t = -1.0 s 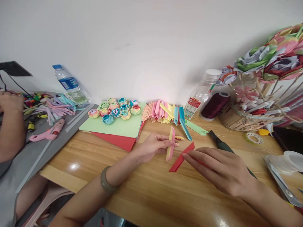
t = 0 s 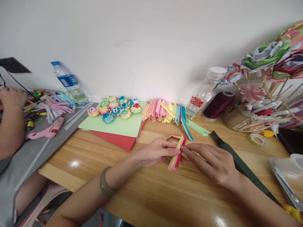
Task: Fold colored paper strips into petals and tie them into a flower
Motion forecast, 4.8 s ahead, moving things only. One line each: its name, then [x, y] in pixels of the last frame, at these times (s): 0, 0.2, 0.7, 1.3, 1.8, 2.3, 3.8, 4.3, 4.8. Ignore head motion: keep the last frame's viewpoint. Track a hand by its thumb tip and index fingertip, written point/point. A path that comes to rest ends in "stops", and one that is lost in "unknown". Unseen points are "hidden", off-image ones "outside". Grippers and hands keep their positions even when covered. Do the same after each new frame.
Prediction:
yellow and pink folded paper strip stack: [176, 153] [176, 149] [173, 147] [176, 158] [176, 174] [177, 177] stops
red folded paper strip: [180, 154] [177, 153] hidden hidden hidden [181, 180] stops
yellow folded paper strip stack: hidden hidden hidden hidden hidden [175, 152] [177, 144] [181, 141] [178, 150]
pink folded paper strip: hidden hidden hidden hidden [173, 146] hidden [171, 137] [183, 153] hidden
left hand: [182, 151]/[187, 155] [181, 149]/[184, 154] [181, 148]/[182, 151] [186, 158]/[187, 164] [175, 149]/[170, 153] [169, 151]/[167, 151] [182, 148]/[178, 144] [182, 148]/[177, 134] [181, 146]/[181, 146]
right hand: [192, 157]/[182, 150] [190, 158]/[179, 152] [184, 148]/[177, 131] [187, 150]/[181, 144] [188, 169]/[188, 169] [186, 148]/[181, 148] [185, 148]/[180, 150] [187, 145]/[185, 148] [182, 152]/[186, 159]

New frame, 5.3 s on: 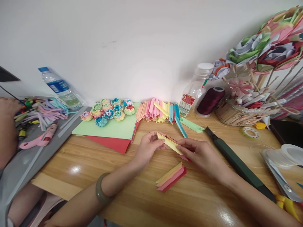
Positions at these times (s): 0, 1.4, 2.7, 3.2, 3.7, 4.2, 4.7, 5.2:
yellow folded paper strip stack: [169, 143] [172, 144] [172, 143] [175, 148] [169, 145] [159, 136] [168, 144] [163, 139]
pink folded paper strip: hidden [179, 153] hidden hidden hidden [172, 148] [174, 134] [170, 144]
left hand: [168, 139]/[165, 136] [162, 135]/[164, 134] [171, 143]/[171, 137] [172, 147]/[174, 141] [170, 143]/[171, 141] [159, 131]/[160, 127] [167, 139]/[170, 136] [166, 138]/[168, 138]
right hand: [177, 146]/[175, 150] [179, 144]/[184, 151] [178, 145]/[182, 150] [175, 148]/[182, 155] [174, 148]/[173, 152] [178, 149]/[180, 152] [182, 144]/[181, 141] [178, 149]/[172, 145]

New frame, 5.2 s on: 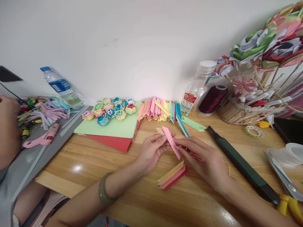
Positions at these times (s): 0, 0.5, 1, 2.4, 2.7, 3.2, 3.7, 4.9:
yellow folded paper strip stack: [165, 137] [170, 142] [171, 143] [170, 143] [171, 144] [169, 137] [170, 138] [179, 146]
red folded paper strip: [193, 154] [193, 154] [193, 154] [173, 143] hidden hidden hidden hidden
left hand: [167, 136]/[170, 137] [169, 139]/[171, 141] [173, 143]/[176, 139] [172, 141]/[172, 138] [170, 139]/[170, 137] [167, 137]/[165, 133] [162, 134]/[165, 132] [172, 143]/[176, 140]
right hand: [180, 148]/[173, 144] [182, 145]/[177, 141] [179, 148]/[175, 148] [173, 140]/[174, 144] [175, 141]/[170, 144] [183, 141]/[170, 135] [178, 142]/[170, 132] [199, 151]/[183, 144]

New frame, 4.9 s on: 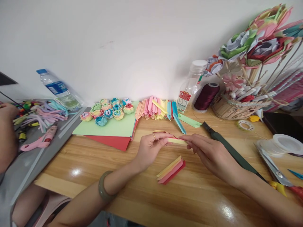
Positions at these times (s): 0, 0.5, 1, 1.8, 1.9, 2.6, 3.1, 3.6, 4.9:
yellow and pink folded paper strip stack: [171, 170] [171, 170] [171, 170] [174, 162] [174, 162] [174, 161] [167, 160] stops
yellow folded paper strip stack: [176, 141] [175, 144] [177, 148] [178, 146] [178, 146] [181, 146] [180, 149] stops
peach, yellow and pink paper strip stack: [160, 131] [160, 131] [160, 131] [160, 131] [160, 131] [160, 131] [160, 131] [163, 132] [170, 136]
left hand: [169, 139]/[173, 136] [170, 139]/[173, 139] [168, 142]/[173, 144] [173, 168]/[168, 165] [171, 167]/[167, 165] [171, 158]/[169, 163] [170, 148]/[166, 151] [167, 135]/[169, 137] [173, 141]/[171, 138]
right hand: [194, 145]/[179, 139] [194, 150]/[176, 138] [191, 149]/[183, 146] [191, 147]/[185, 145] [190, 147]/[185, 145] [191, 148]/[185, 147] [184, 141]/[182, 139] [171, 138]/[172, 144] [175, 138]/[175, 145]

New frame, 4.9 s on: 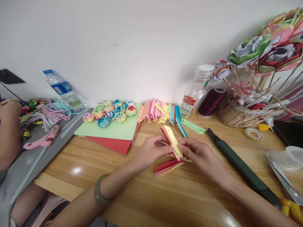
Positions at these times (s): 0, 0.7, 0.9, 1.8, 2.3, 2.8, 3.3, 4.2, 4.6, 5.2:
peach, yellow and pink paper strip stack: [172, 143] [168, 142] [168, 140] [179, 136] [173, 137] [176, 133] [167, 141] [171, 141] [169, 143] [168, 141]
red folded paper strip: [167, 139] [160, 136] [159, 135] [165, 138] [165, 138] [179, 118] [184, 127] stops
left hand: [175, 148]/[173, 144] [172, 144]/[171, 137] [172, 144]/[170, 140] [165, 139]/[165, 140] [165, 141]/[166, 140] [164, 139]/[167, 134] [167, 139]/[168, 138] [170, 139]/[172, 139] [173, 144]/[175, 139] [169, 139]/[168, 133]
right hand: [178, 145]/[177, 152] [176, 146]/[173, 146] [178, 142]/[175, 145] [178, 141]/[179, 145] [178, 143]/[175, 144] [183, 136]/[182, 138] [178, 142]/[182, 152] [178, 143]/[181, 153] [174, 146]/[177, 153] [179, 140]/[183, 152]

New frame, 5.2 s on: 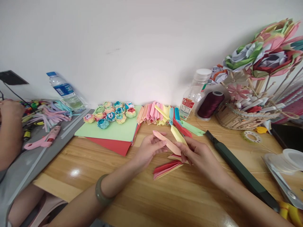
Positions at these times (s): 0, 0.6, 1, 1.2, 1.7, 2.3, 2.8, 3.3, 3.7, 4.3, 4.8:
left hand: [168, 141]/[168, 134] [169, 143]/[167, 139] [167, 141]/[165, 140] [167, 142]/[163, 142] [162, 136]/[164, 135] [168, 142]/[168, 140] [169, 143]/[170, 137] [161, 134]/[169, 136] [162, 135]/[166, 136] [167, 139]/[170, 143] [171, 144]/[172, 143]
right hand: [178, 142]/[182, 154] [175, 146]/[166, 142] [174, 148]/[164, 137] [173, 149]/[162, 141] [177, 146]/[173, 152] [177, 146]/[170, 145] [176, 145]/[177, 157] [175, 147]/[167, 148] [176, 149]/[167, 149] [177, 146]/[177, 151] [180, 148]/[175, 145]

